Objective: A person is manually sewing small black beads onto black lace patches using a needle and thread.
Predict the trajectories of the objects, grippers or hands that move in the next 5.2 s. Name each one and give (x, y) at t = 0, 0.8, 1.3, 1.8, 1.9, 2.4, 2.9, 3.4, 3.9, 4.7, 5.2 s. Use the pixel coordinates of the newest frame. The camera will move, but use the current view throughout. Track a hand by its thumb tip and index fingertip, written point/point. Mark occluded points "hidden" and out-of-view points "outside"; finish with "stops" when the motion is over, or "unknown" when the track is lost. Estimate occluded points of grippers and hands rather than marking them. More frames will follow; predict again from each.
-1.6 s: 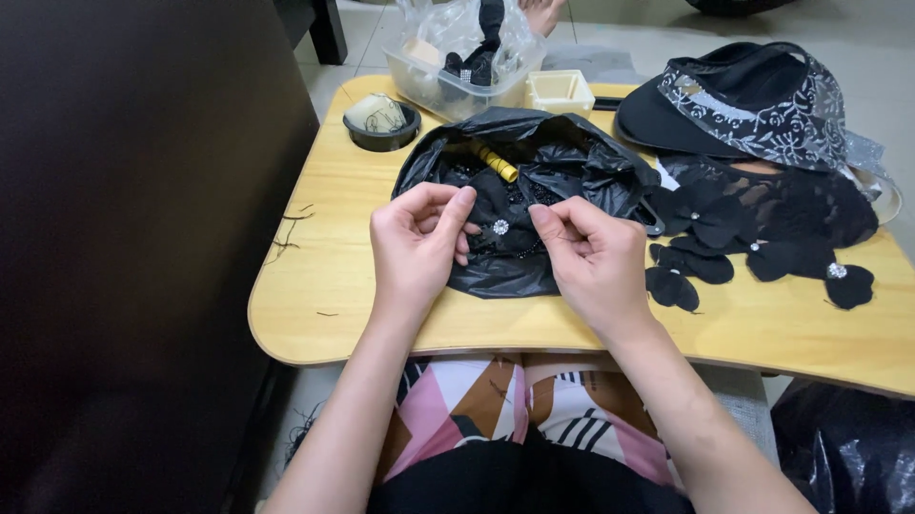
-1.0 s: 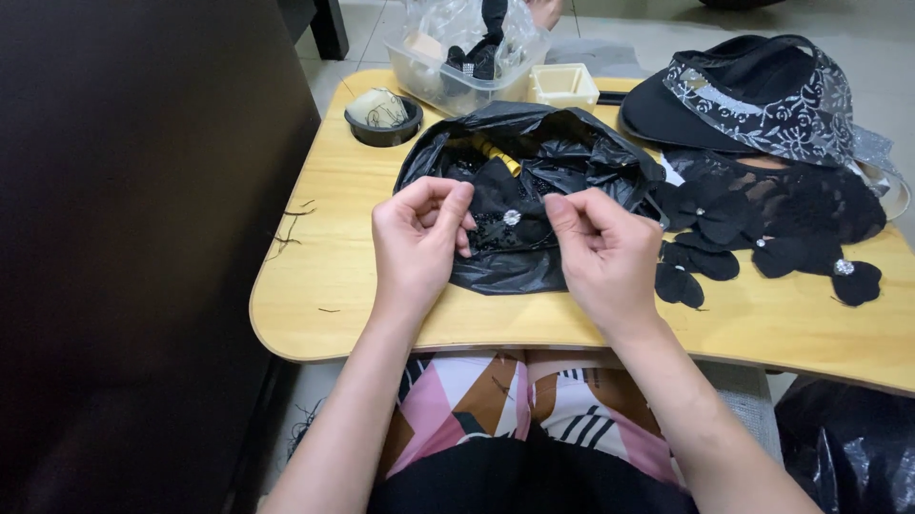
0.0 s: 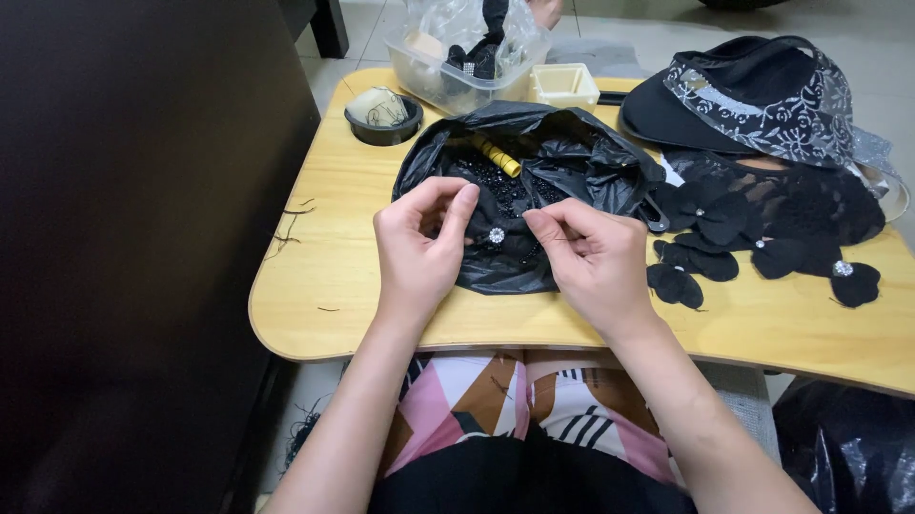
black fabric bow with rhinestone: (496, 233) (499, 233) (503, 231) (490, 230) (494, 226) (500, 241) (504, 237) (491, 238) (502, 240) (509, 256) (474, 240)
sewing needle with black thread: (523, 208) (524, 206) (527, 203) (514, 214) (520, 208) hidden hidden hidden hidden (557, 208) (543, 210)
left hand: (470, 187)/(479, 192) (471, 185)/(479, 191) (472, 186)/(480, 195) (457, 182)/(470, 189) (463, 181)/(470, 179) (490, 188)/(493, 177) (491, 194)/(498, 195) (489, 192)/(495, 190) (506, 180)/(515, 174) (533, 210)/(532, 201) (531, 220)/(536, 216)
right hand: (536, 206)/(531, 234) (537, 202)/(531, 230) (540, 202)/(537, 230) (525, 208)/(523, 233) (532, 205)/(528, 229) (512, 208)/(513, 220) (513, 206)/(512, 216) (514, 216)/(514, 228) (538, 194)/(528, 222) (568, 188)/(560, 191) (549, 194)/(547, 202)

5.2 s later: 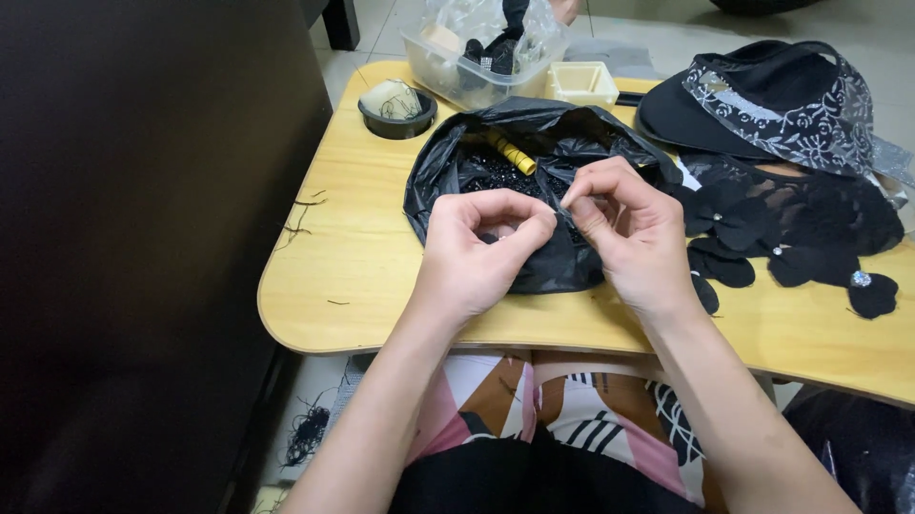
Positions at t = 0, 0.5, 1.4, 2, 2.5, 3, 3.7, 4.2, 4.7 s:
black fabric bow with rhinestone: (489, 237) (490, 239) (495, 240) (496, 238) (495, 239) (477, 241) (480, 238) (380, 219) (390, 218)
sewing needle with black thread: (560, 208) (559, 212) (563, 209) (564, 212) (562, 213) (540, 208) (526, 215) (546, 177) (527, 198)
left hand: (548, 218)/(554, 214) (547, 222)/(555, 218) (559, 218)/(562, 210) (559, 224)/(561, 218) (557, 228)/(562, 221) (536, 223)/(539, 216) (523, 228)/(527, 226) (402, 201)/(401, 203) (415, 205)/(409, 203)
right hand: (568, 192)/(565, 201) (566, 195)/(563, 204) (568, 202)/(566, 206) (569, 201)/(569, 210) (566, 204)/(565, 211) (543, 202)/(544, 188) (533, 205)/(531, 208) (556, 167)/(547, 177) (533, 202)/(528, 208)

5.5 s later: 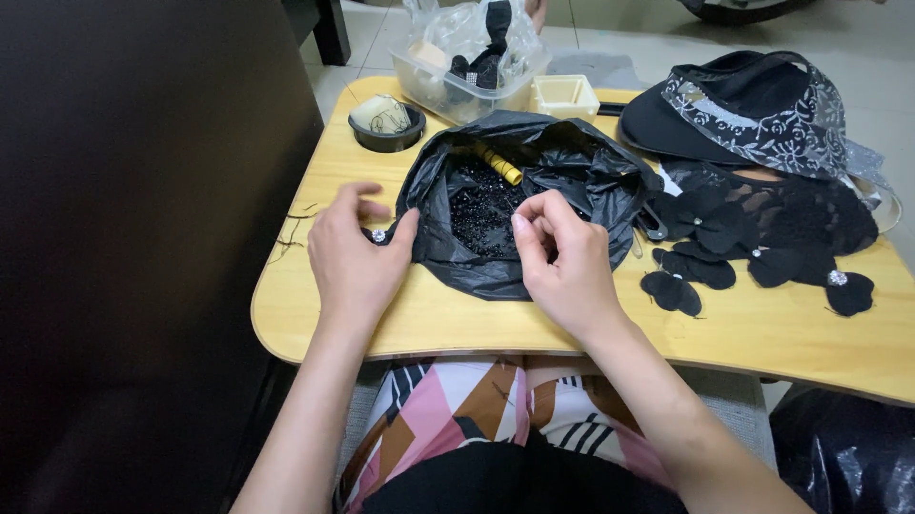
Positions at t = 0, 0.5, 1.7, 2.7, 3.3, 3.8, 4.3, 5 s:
sewing needle with black thread: (513, 213) (544, 199) (540, 203) (539, 198) (539, 201) (544, 204) (528, 206) (518, 216)
left hand: (412, 216)/(382, 194) (462, 176)/(470, 161) (474, 185)/(472, 174) (473, 193)/(485, 180) (482, 204)/(482, 206) (492, 193)/(492, 196) (490, 187)/(498, 207) (476, 177)/(496, 200)
right hand: (522, 220)/(515, 227) (556, 205)/(545, 210) (550, 210)/(543, 210) (551, 211)/(543, 211) (552, 210)/(542, 210) (552, 212)/(545, 217) (542, 214)/(534, 202) (528, 216)/(522, 216)

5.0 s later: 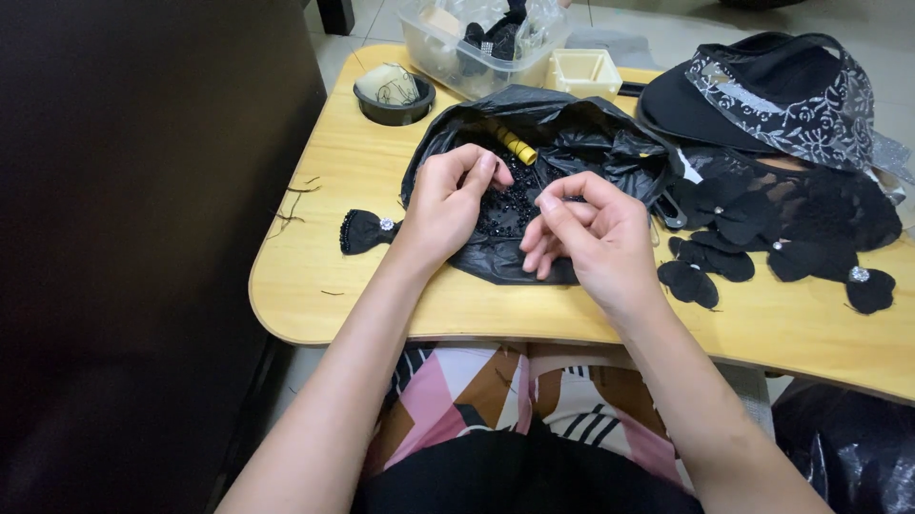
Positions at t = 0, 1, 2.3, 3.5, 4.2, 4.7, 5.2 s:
sewing needle with black thread: (532, 197) (523, 193) (523, 194) (547, 180) stops
left hand: (488, 154)/(508, 179) (512, 164)/(513, 202) (517, 188)/(523, 156) (511, 207)/(512, 209) (514, 188)/(501, 193) (519, 215)/(511, 216) (483, 205)/(483, 204)
right hand: (543, 197)/(536, 197) (534, 206)/(528, 200) (534, 207)/(528, 205) (558, 191)/(555, 183) stops

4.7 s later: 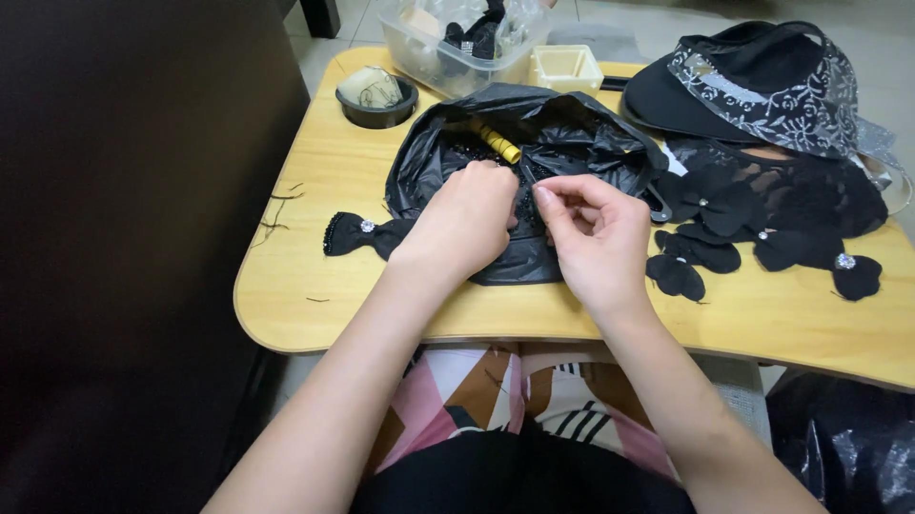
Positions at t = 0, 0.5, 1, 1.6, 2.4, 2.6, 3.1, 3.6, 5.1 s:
sewing needle with black thread: (530, 178) (529, 179) (529, 180) (519, 186) (512, 189) (514, 189) (511, 193) (510, 193) (520, 189)
left hand: (506, 214)/(498, 215) (468, 205)/(469, 204) (480, 214)/(480, 217) (504, 176)/(499, 157) (509, 178)/(497, 158) (509, 180)/(496, 159) (504, 188)/(492, 155) (506, 185)/(491, 154) (530, 211)/(520, 161)
right hand: (545, 189)/(541, 181) (542, 189)/(539, 181) (542, 191)/(538, 181) (528, 198)/(527, 188) (523, 201)/(519, 193) (524, 201)/(521, 191) (522, 203)/(519, 195) (520, 204)/(519, 195) (525, 193)/(520, 189)

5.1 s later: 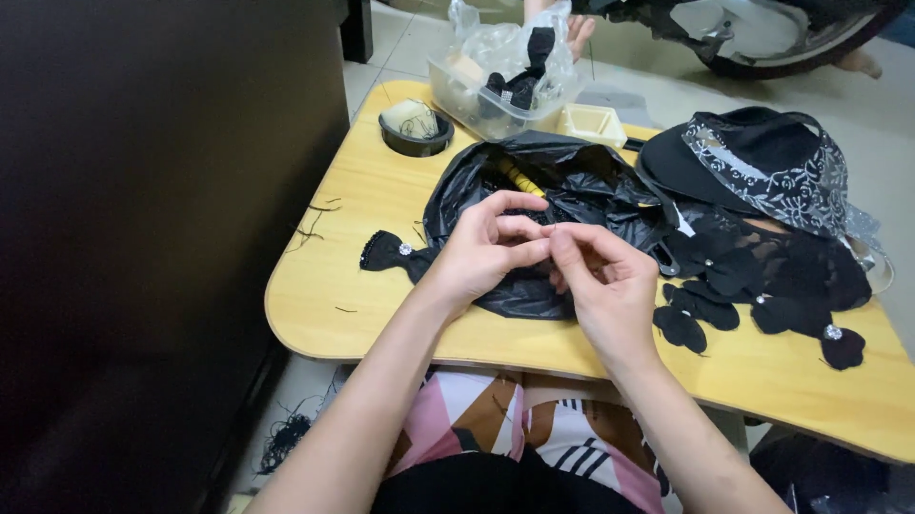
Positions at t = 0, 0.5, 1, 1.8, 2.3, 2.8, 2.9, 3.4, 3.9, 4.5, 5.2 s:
black fabric bow with rhinestone: (402, 256) hidden hidden (523, 306) (535, 268) (542, 266) (545, 268) (550, 256) (555, 260) (533, 262) (430, 259)
sewing needle with black thread: (549, 230) (639, 180) (601, 204) (544, 240) (553, 214) (556, 205) (553, 207) (557, 200) (564, 203) (561, 206) hidden
left hand: (553, 251)/(547, 204) (477, 211)/(491, 185) (496, 217)/(526, 192) (532, 286)/(530, 284) (538, 224)/(541, 228) (559, 210)/(549, 226) (552, 211)/(544, 226) (549, 208)/(545, 213) (565, 214)/(560, 215) (537, 216)/(539, 223) (421, 215)/(421, 224)
right hand: (554, 234)/(549, 229) (636, 183)/(613, 200) (624, 181)/(627, 154) (559, 249)/(557, 274) (566, 221)/(553, 226) (560, 216)/(551, 216) (561, 215)/(553, 219) (567, 204)/(562, 186) (573, 206)/(569, 207) (575, 210)/(573, 215) (655, 173)/(656, 179)

